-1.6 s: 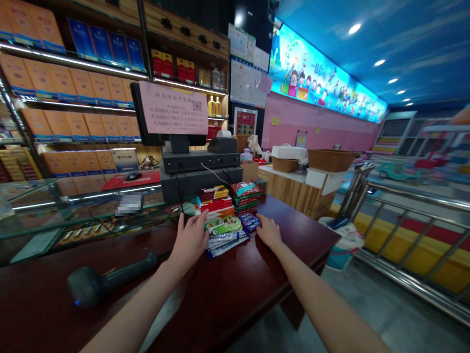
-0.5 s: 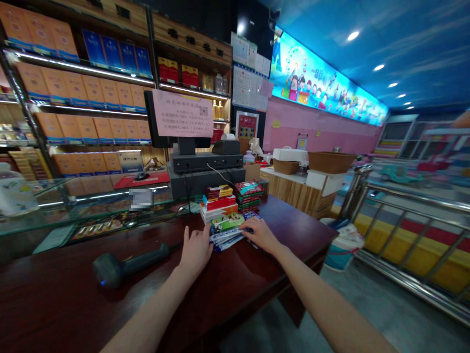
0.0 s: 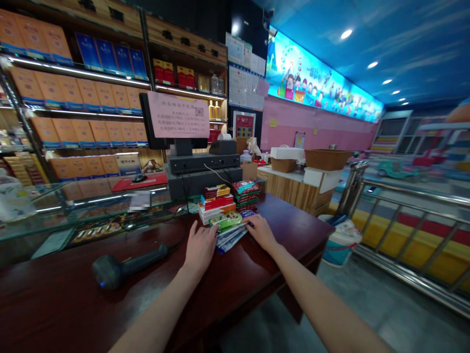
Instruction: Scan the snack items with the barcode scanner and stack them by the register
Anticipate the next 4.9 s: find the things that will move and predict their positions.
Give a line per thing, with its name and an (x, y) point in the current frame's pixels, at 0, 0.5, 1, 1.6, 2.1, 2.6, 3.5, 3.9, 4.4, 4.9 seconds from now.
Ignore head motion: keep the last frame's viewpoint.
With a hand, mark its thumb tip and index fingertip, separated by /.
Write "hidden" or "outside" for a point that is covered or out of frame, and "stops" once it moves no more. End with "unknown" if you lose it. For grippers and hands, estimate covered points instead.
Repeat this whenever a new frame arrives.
left hand: (213, 237)/(218, 231) (225, 248)/(220, 237) (219, 243)/(218, 232) (216, 247)/(214, 236) (194, 240)/(194, 235) (151, 238)/(152, 235) (78, 252)/(84, 249) (89, 250)/(95, 246) (131, 207)/(130, 200) (132, 194)/(125, 183)
right hand: (247, 225)/(242, 223) (244, 228)/(240, 225) (244, 227)/(240, 225) (238, 222)/(234, 220) (215, 220)/(211, 219) (188, 223)/(183, 222) (152, 221)/(142, 223) (167, 224)/(162, 218) (176, 224)/(174, 228) (176, 223)/(173, 226)

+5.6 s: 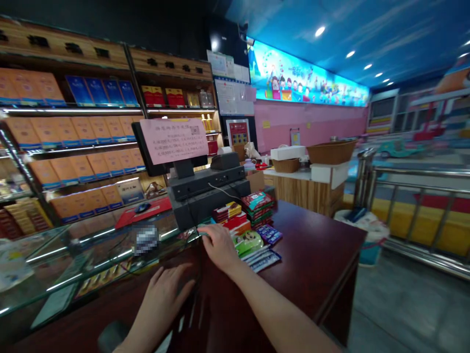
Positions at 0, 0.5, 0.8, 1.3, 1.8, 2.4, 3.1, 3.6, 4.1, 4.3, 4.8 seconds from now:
red and yellow snack bar pack: (227, 210) (227, 210) (227, 211) (227, 211) (205, 217) (152, 250) (140, 272) (141, 279) (142, 292) (144, 292) (156, 278)
left hand: (189, 281)/(192, 269) (219, 227)/(211, 214) (221, 222)/(210, 208) (222, 222)/(211, 209) (194, 232)/(183, 217) (126, 277)/(116, 260) (98, 310)/(108, 290) (98, 312)/(108, 294) (96, 319)/(106, 298) (97, 316)/(109, 295) (119, 281)/(131, 267)
right hand: (206, 236)/(197, 231) (243, 211)/(237, 199) (241, 212)/(234, 198) (241, 212)/(234, 199) (222, 224)/(215, 207) (173, 260)/(170, 237) (160, 276)/(160, 257) (163, 274)/(159, 266) (148, 307)/(146, 279) (144, 315)/(147, 279) (152, 288)/(155, 268)

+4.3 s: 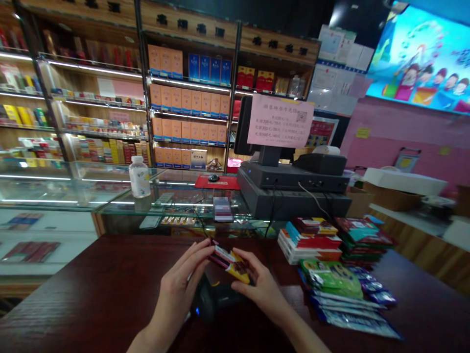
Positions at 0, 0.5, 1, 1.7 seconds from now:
red and yellow snack bar pack: (230, 263) (241, 253) (244, 250) (253, 246)
left hand: (205, 263)/(214, 251) (219, 241)/(230, 234) (222, 244)/(231, 237) (221, 235)/(229, 231)
right hand: (232, 287)/(232, 251) (246, 268)/(239, 244) (249, 261)/(245, 241) (256, 256)/(258, 238)

